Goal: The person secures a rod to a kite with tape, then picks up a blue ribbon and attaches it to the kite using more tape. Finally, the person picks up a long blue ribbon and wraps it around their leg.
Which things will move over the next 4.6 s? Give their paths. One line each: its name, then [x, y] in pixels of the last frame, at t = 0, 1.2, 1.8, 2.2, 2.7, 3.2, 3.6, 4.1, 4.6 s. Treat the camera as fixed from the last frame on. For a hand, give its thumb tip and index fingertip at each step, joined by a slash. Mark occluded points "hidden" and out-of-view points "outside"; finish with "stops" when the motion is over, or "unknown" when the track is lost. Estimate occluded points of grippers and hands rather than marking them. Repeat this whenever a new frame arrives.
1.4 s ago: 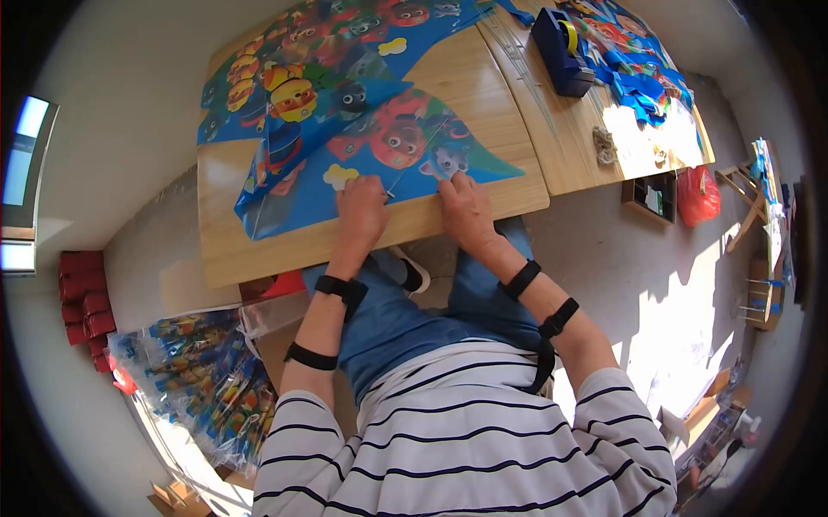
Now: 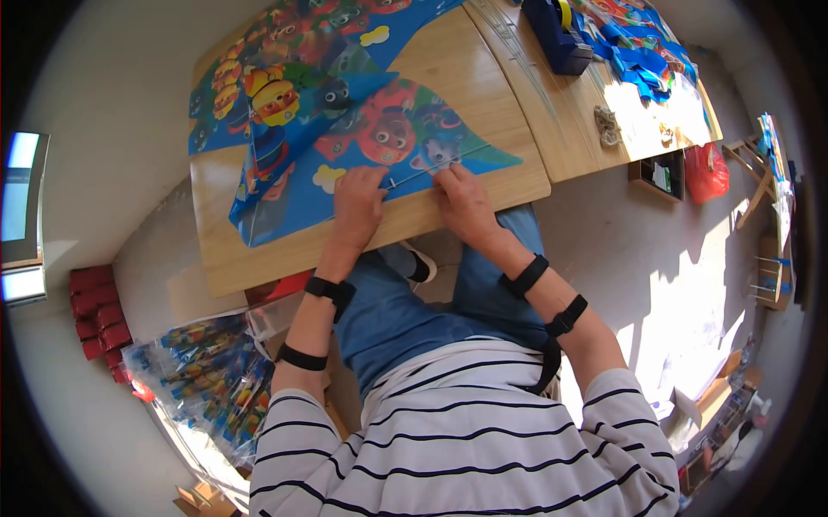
right hand: [445, 189]/[441, 184] [507, 155]/[516, 161] [513, 150]/[519, 157] [502, 156]/[514, 161] [502, 157]/[513, 161] [503, 158]/[514, 161] [502, 157]/[514, 161] [502, 158]/[514, 162] [509, 154]/[515, 159]

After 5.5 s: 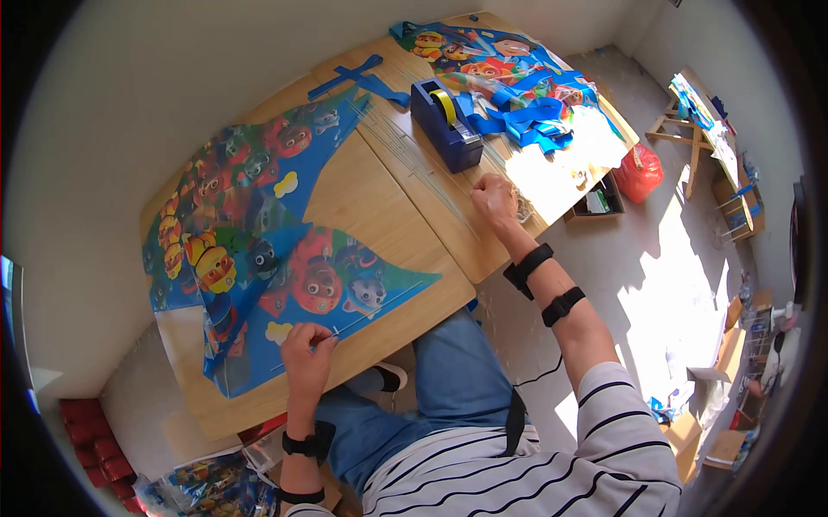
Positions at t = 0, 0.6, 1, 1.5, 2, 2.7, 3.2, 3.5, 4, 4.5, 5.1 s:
thin white rod with connector: [336, 333] [375, 322] stops
thin white rod with connector: hidden hidden hidden [400, 151] [398, 148] [349, 186] [346, 245] [340, 264] [342, 263] [391, 260] [405, 262]
right hand: [478, 192]/[476, 192] [451, 200]/[454, 198] [448, 198]/[449, 198] [446, 198]/[447, 198] [455, 190]/[453, 189] [456, 253]/[461, 252] [483, 315]/[483, 313] [488, 336]/[491, 334] [474, 332]/[478, 330] [497, 324]/[494, 326] [475, 133]/[469, 131]

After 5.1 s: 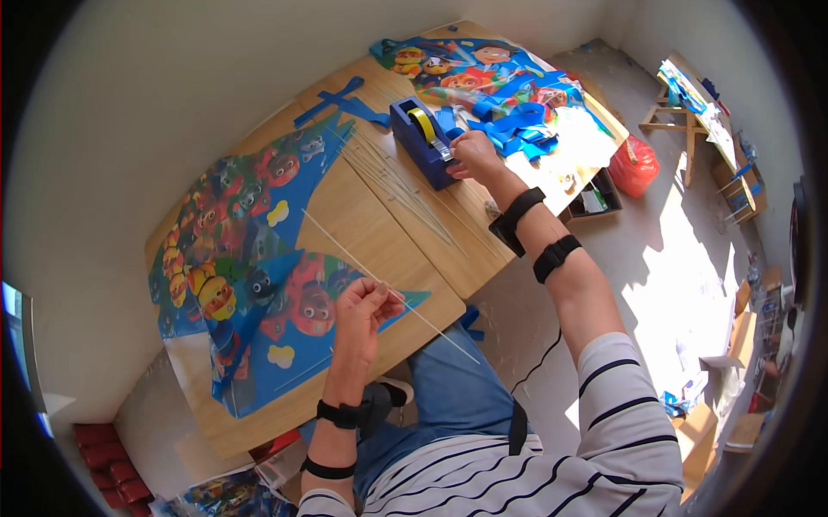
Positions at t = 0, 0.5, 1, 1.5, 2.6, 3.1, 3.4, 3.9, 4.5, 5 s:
thin white rod with connector: [387, 286] [397, 282] [398, 280] [400, 279] [431, 268] [454, 210] [446, 173] [459, 189] [478, 218] [462, 193]
strip of clear tape: hidden hidden hidden hidden [466, 164] [486, 185] [499, 192] [521, 228] [529, 238] [535, 232]
left hand: [383, 284]/[384, 290] [395, 280]/[396, 286] [394, 279]/[396, 284] [395, 276]/[398, 283] [423, 258]/[425, 264] [449, 206]/[449, 203] [447, 173]/[447, 170] [452, 181]/[453, 183] [472, 208]/[469, 207] [454, 184]/[456, 185]
right hand: [454, 150]/[448, 148] [448, 149]/[452, 153] [446, 146]/[452, 152] [445, 147]/[448, 152] [470, 166]/[470, 167] [506, 204]/[507, 207] [536, 231]/[533, 235] [576, 300]/[572, 305] [573, 304]/[571, 308] [592, 313]/[590, 316]

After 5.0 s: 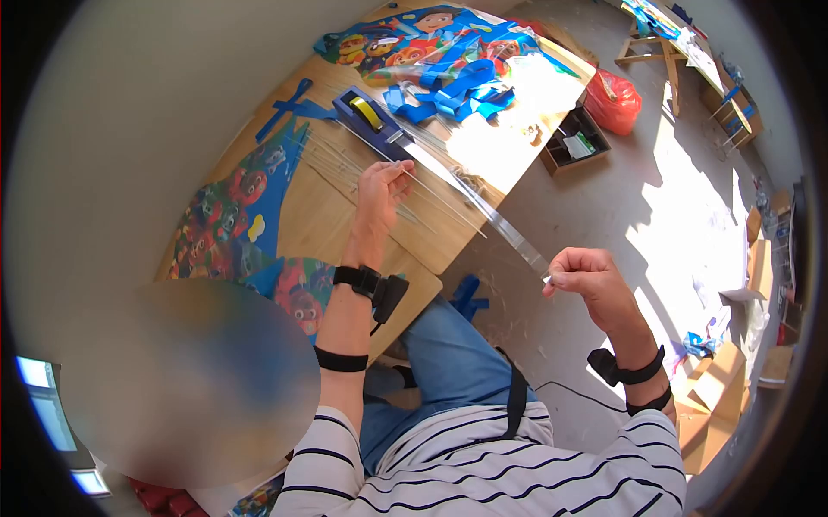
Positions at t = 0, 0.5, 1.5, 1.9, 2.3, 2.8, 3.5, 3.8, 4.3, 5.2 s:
thin white rod with connector: [406, 172] [463, 219] [427, 192] [475, 233] [480, 235] [394, 234] [378, 227] stops
strip of clear tape: [476, 199] [485, 217] [495, 219] [504, 235] [504, 237] [496, 229] [485, 231] [483, 228] [485, 235] [308, 400]
left hand: [398, 165]/[400, 165] [450, 211]/[450, 211] [416, 184]/[418, 184] [464, 225]/[464, 225] [469, 226]/[469, 226] [396, 214]/[391, 215] [396, 142]/[396, 145] [399, 144]/[393, 146] [400, 146]/[394, 144] [208, 436]/[200, 432]
right hand: [557, 276]/[556, 280] [549, 287]/[546, 291] [579, 304]/[577, 309] [573, 313]/[569, 316] [570, 315]/[566, 318] [572, 315]/[570, 318] [550, 311]/[549, 314] [547, 310]/[546, 313] [554, 316]/[554, 318] [471, 330]/[456, 327]

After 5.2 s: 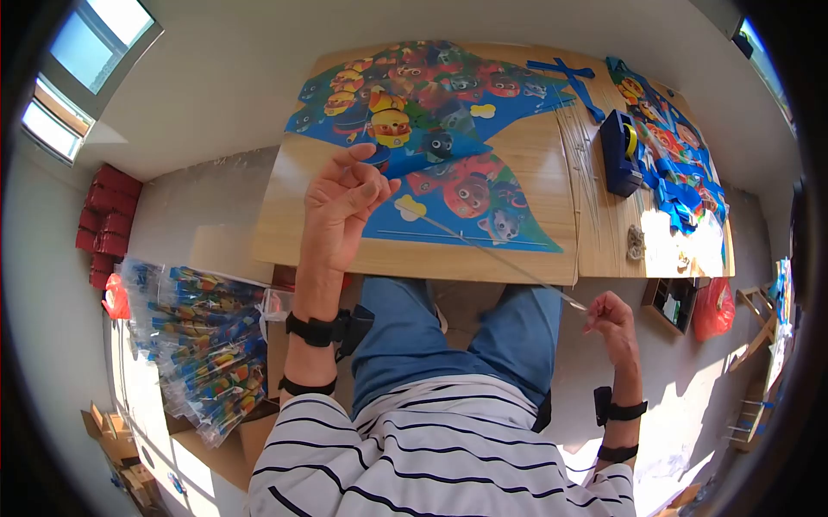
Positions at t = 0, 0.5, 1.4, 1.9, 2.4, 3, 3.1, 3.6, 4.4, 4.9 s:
strip of clear tape: [492, 253] [439, 257] [441, 248] [456, 236] stops
left hand: [377, 180]/[367, 169] [297, 215]/[295, 214] [313, 211]/[308, 209] [353, 218]/[343, 207] [360, 223]/[351, 214] [365, 225]/[355, 219] stops
right hand: [595, 325]/[594, 313] [578, 286]/[577, 280] [566, 244]/[568, 244] [554, 241]/[554, 239] [558, 241]/[558, 233] stops

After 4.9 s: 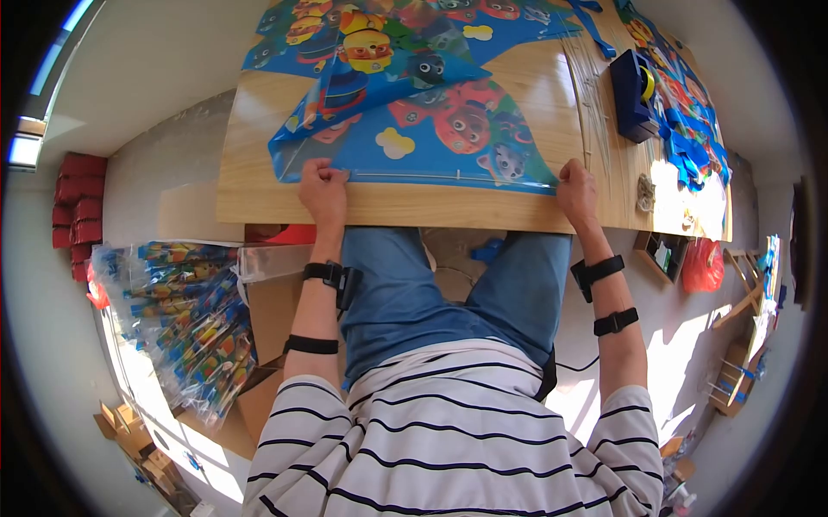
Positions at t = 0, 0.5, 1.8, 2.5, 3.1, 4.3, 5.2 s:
strip of clear tape: [455, 178] [453, 179] [458, 180] [449, 178] [473, 182] [497, 175] [497, 175]
left hand: [345, 173]/[330, 163] [341, 172]/[325, 167] [428, 236]/[434, 179] [384, 232]/[364, 172] [419, 242]/[413, 181] [544, 179]/[549, 173] [545, 183]/[542, 178]
right hand: [568, 180]/[565, 175] [568, 181]/[565, 176] [443, 212]/[453, 169] [431, 223]/[446, 170] [444, 225]/[467, 174] [571, 175]/[572, 171] [561, 180]/[574, 182]

